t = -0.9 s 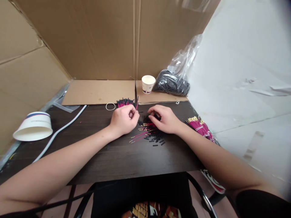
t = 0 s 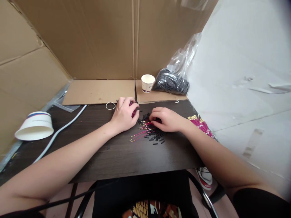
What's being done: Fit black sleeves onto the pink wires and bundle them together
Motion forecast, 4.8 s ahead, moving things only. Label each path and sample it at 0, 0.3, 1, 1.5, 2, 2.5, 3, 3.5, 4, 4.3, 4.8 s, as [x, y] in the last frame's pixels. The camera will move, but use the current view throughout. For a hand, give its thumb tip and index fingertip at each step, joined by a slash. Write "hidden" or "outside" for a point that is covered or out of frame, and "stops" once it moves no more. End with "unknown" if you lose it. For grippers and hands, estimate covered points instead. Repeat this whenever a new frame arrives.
left hand: [138, 111]/[139, 109] [140, 114]/[142, 113] [142, 115]/[143, 117] [141, 113]/[142, 115] [140, 111]/[141, 113] [141, 112]/[142, 114] [143, 114]/[144, 116] [144, 115]/[145, 118] [143, 113]/[143, 109] [144, 116]/[143, 110] [148, 120]/[147, 123]
right hand: [153, 122]/[152, 123] [152, 122]/[151, 124] [151, 123]/[151, 125] [152, 118]/[151, 120] [153, 113]/[152, 114] [153, 114]/[151, 114] [151, 116]/[152, 114] [151, 117]/[151, 116] [150, 116]/[150, 118] [151, 111]/[151, 113] [148, 111]/[150, 114]

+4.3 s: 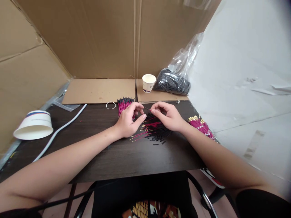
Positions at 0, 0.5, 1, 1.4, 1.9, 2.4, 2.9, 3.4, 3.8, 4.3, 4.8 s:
pink wire: [149, 110] [150, 114] [134, 103] hidden hidden hidden hidden hidden hidden hidden hidden
left hand: [145, 116]/[144, 110] [149, 120]/[147, 123] [134, 108]/[131, 114] [130, 109]/[127, 113] [144, 119]/[146, 118] [146, 120]/[146, 121] [146, 121]/[147, 122] [147, 122]/[148, 123] [146, 120]/[146, 106] [147, 118]/[142, 108] [148, 119]/[143, 104]
right hand: [152, 111]/[151, 113] [149, 111]/[150, 114] [154, 113]/[153, 114] [155, 119]/[152, 117] [156, 118]/[154, 120] [157, 119]/[154, 121] [155, 120]/[154, 123] [156, 120]/[154, 122] [156, 121]/[157, 123] [155, 122]/[155, 123] [154, 122]/[154, 124]

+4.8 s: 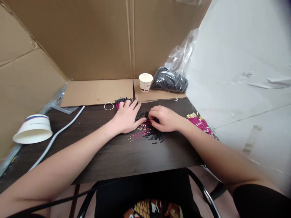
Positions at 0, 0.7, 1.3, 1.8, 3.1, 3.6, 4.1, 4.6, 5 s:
left hand: [146, 118]/[141, 104] [146, 118]/[142, 103] [146, 121]/[143, 111] [149, 128]/[148, 115] [150, 131]/[148, 118] [148, 127]/[148, 119] [142, 118]/[135, 107] [142, 118]/[135, 109] [143, 119]/[135, 115]
right hand: [152, 121]/[153, 123] [152, 122]/[152, 123] [152, 123]/[153, 124] [155, 126]/[157, 125] [155, 128]/[157, 127] stops

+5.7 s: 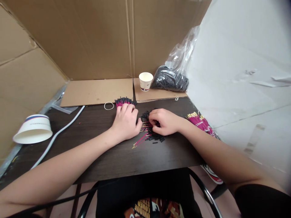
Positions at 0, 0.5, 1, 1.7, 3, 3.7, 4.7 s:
pink wire: hidden hidden [149, 109] [147, 111] [146, 113] [146, 110] [129, 100]
left hand: [140, 118]/[138, 114] [141, 116]/[141, 117] [139, 112]/[139, 115] [139, 113]/[140, 115] [141, 114]/[141, 116] [142, 115]/[141, 106] [129, 109]/[126, 114]
right hand: [155, 128]/[157, 127] [154, 124]/[155, 124] [152, 110]/[153, 112] [152, 112]/[153, 113] [150, 113]/[151, 115] [151, 109]/[151, 112] [151, 116]/[151, 116]

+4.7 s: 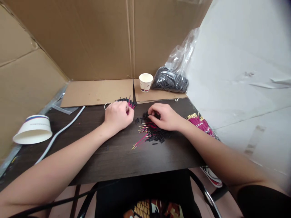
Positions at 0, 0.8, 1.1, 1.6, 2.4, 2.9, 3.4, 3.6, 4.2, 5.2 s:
left hand: [129, 109]/[127, 115] [141, 118]/[141, 119] [142, 118]/[142, 119] [143, 119]/[144, 119] [143, 121]/[142, 122] [144, 122]/[143, 123] [143, 121]/[142, 122] [143, 119]/[144, 121] [142, 112]/[142, 111] [144, 115]/[145, 115]
right hand: [151, 117]/[151, 117] [152, 120]/[154, 122] [152, 121]/[153, 123] [152, 121]/[153, 123] [151, 122]/[153, 123] [149, 123]/[151, 124] [152, 119]/[151, 121] [153, 114]/[150, 116] [150, 112]/[148, 114] [150, 115]/[150, 117]

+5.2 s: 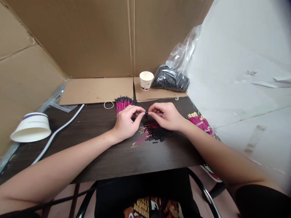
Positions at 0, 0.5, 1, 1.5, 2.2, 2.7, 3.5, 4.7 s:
pink wire: [146, 112] [146, 113] [146, 108] [148, 110] [126, 105] hidden hidden hidden
short black sleeve: [147, 113] [147, 114] [145, 108] [151, 104] hidden hidden hidden hidden
left hand: [144, 113]/[145, 113] [144, 114]/[145, 113] [146, 116]/[143, 106] [147, 116]/[145, 119] [127, 108]/[124, 112] [144, 120]/[144, 120] [145, 121]/[145, 122] [144, 121]/[144, 124]
right hand: [150, 114]/[150, 116] [150, 113]/[149, 116] [150, 109]/[150, 111] [147, 111]/[147, 111] [155, 122]/[155, 123] [154, 123]/[154, 124] [156, 120]/[155, 124] [157, 122]/[154, 124]

